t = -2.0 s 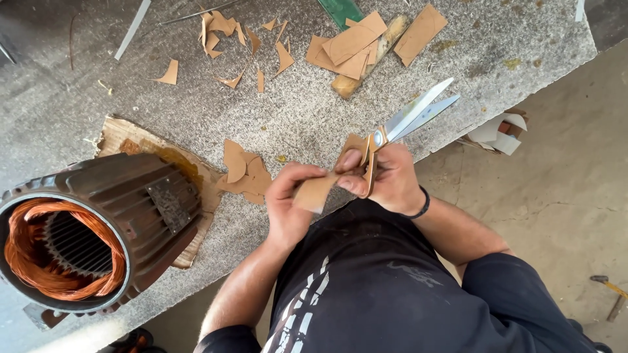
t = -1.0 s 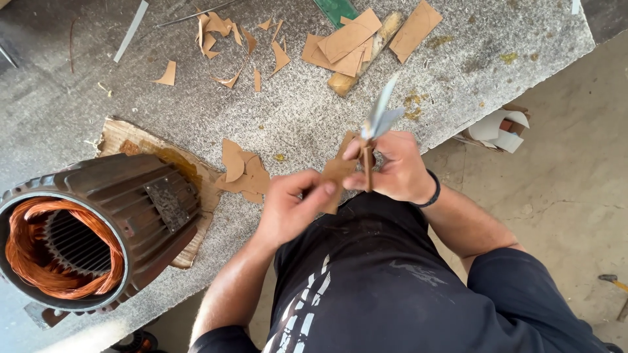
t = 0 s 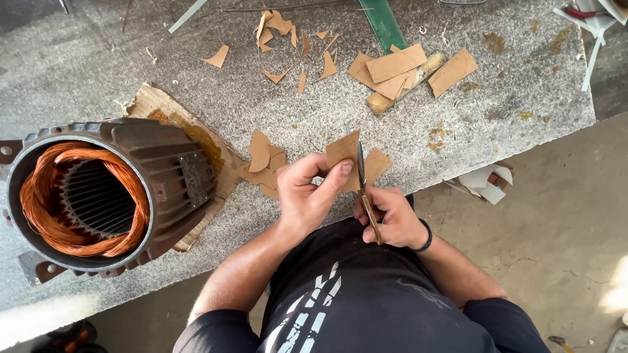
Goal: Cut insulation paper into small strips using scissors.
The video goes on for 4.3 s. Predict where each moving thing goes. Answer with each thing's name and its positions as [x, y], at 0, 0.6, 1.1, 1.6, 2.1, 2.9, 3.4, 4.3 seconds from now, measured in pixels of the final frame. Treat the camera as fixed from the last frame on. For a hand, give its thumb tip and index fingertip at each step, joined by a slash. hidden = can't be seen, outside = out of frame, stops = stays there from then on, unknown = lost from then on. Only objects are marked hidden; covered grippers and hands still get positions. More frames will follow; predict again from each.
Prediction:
metal scissors with brass handles: [363, 188] [365, 185] [359, 181] [346, 175] [348, 182] [346, 185] [348, 184] [352, 188]
brown insulation paper piece: [344, 159] [345, 164] [334, 158] [289, 139] [295, 161] [301, 164] [300, 164] [287, 166]
left hand: [346, 164]/[341, 175] [346, 166]/[342, 179] [338, 161]/[332, 179] [292, 148]/[297, 138] [290, 172]/[301, 144] [293, 175]/[308, 152] [294, 174]/[307, 152] [285, 175]/[293, 158]
right hand: [359, 241]/[359, 219] [356, 235]/[360, 220] [349, 233]/[357, 221] [340, 219]/[350, 211] [352, 235]/[354, 214] [351, 240]/[352, 216] [352, 241]/[355, 219] [356, 237]/[362, 220]

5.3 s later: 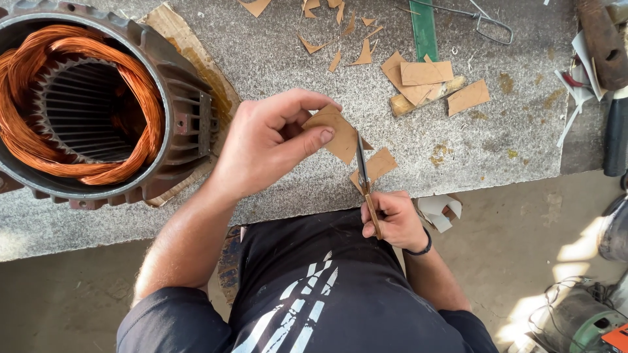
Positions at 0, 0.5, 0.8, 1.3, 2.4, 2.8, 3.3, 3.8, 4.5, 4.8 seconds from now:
brown insulation paper piece: [336, 132] [332, 135] [332, 147] [337, 142] [347, 148] [346, 145] [355, 156] [358, 157] [348, 152] [344, 151]
left hand: [329, 131]/[335, 108] [327, 131]/[331, 118] [335, 139]/[335, 137] [344, 140]/[337, 140] [350, 151]/[355, 157] [348, 153]/[334, 163] [355, 156]/[333, 170] [353, 158]/[331, 170] [341, 157]/[329, 169] [337, 153]/[328, 163]

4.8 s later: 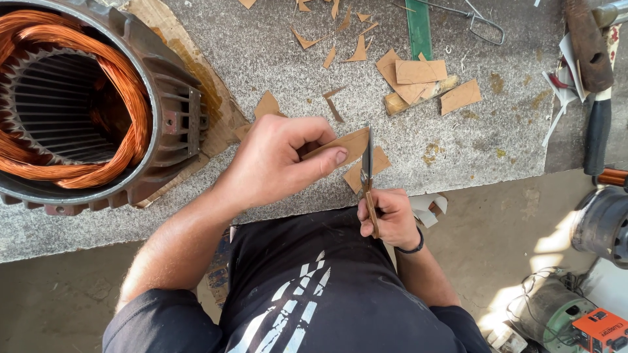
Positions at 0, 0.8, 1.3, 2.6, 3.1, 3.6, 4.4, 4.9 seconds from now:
metal scissors with brass handles: [367, 183] [401, 151] [380, 163] [361, 178] [367, 178] [365, 179] [364, 176] [396, 152]
brown insulation paper piece: [345, 148] [360, 169] [380, 132] [378, 128] [377, 139] [370, 142] [360, 150] [315, 152]
left hand: [338, 151]/[329, 161] [336, 169]/[343, 166] [357, 148]/[346, 162] [358, 144]/[345, 158] [369, 155]/[350, 174] [362, 156]/[360, 176] [365, 163]/[364, 194] [319, 169]/[304, 183]
right hand: [358, 233]/[363, 218] [365, 185]/[373, 169] [371, 211]/[362, 190] [355, 231]/[356, 216] [376, 234]/[358, 213] [371, 232]/[357, 213] [366, 228]/[358, 213] [414, 211]/[366, 188]

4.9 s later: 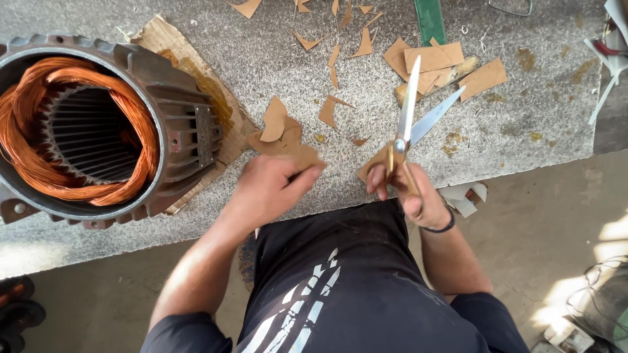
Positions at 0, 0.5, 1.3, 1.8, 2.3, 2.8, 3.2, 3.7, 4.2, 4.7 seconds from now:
metal scissors with brass handles: [400, 146] [344, 36] [498, 138] [454, 151] [407, 180] [408, 185] [411, 186] [417, 186] [417, 183] [411, 180]
brown insulation paper piece: [302, 157] [300, 161] [354, 198] stops
brown insulation paper piece: [434, 57] [434, 57] [427, 73] [391, 154] [382, 154] [391, 157] [396, 159] [403, 158] [400, 157] [382, 135]
angular brown paper offcut: [329, 111] [319, 35] [352, 31] stops
left hand: [317, 171]/[305, 185] [327, 176]/[313, 137] [405, 79]/[437, 48] [396, 153]/[394, 162] [393, 159]/[379, 174] [399, 160]/[387, 176] [407, 161]/[389, 177] [417, 162]/[397, 182] [416, 162]/[399, 180] [396, 148]/[401, 138]
right hand: [421, 208]/[373, 184] [357, 72]/[333, 88] [464, 179]/[454, 172] [431, 187]/[428, 184] [399, 228]/[405, 212] [408, 241]/[404, 220] [406, 237]/[406, 221] [409, 236]/[409, 221] [408, 232]/[412, 221] [408, 232]/[406, 216]

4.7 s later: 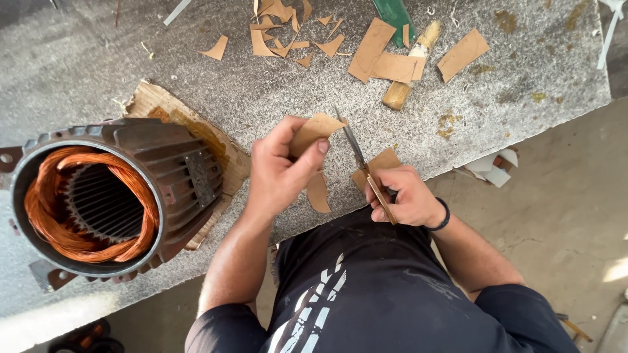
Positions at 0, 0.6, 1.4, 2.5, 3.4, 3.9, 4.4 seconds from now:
brown insulation paper piece: [316, 132] [313, 140] [312, 140] [312, 143] [305, 143] [291, 139] [285, 135]
left hand: [320, 144]/[322, 134] [307, 147]/[319, 125] [304, 149]/[317, 131] [303, 149]/[313, 131] [296, 144]/[304, 127] [291, 137]/[290, 115] [278, 119]/[272, 107]
right hand: [367, 219]/[370, 203] [365, 216]/[370, 201] [363, 217]/[371, 201] [376, 219]/[384, 205] [379, 223]/[387, 210] stops

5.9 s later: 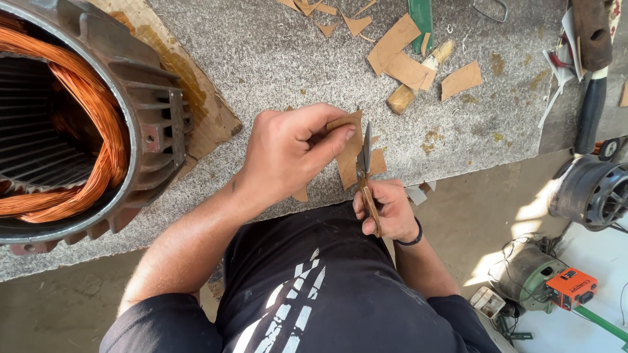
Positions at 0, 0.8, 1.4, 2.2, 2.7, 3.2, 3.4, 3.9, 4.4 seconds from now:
brown insulation paper piece: [348, 137] [350, 139] [342, 142] [333, 139] [332, 155] [327, 152] [326, 151] [318, 151] [316, 152]
left hand: [349, 131]/[355, 120] [353, 133]/[357, 125] [350, 134]/[340, 140] [344, 132]/[346, 124] [344, 147]/[334, 157] [337, 138]/[333, 152] [335, 142]/[332, 153] [320, 146]/[329, 157] [320, 145]/[322, 156]
right hand: [367, 229]/[360, 212] [357, 223]/[361, 209] [354, 224]/[362, 211] [356, 224]/[366, 213] stops

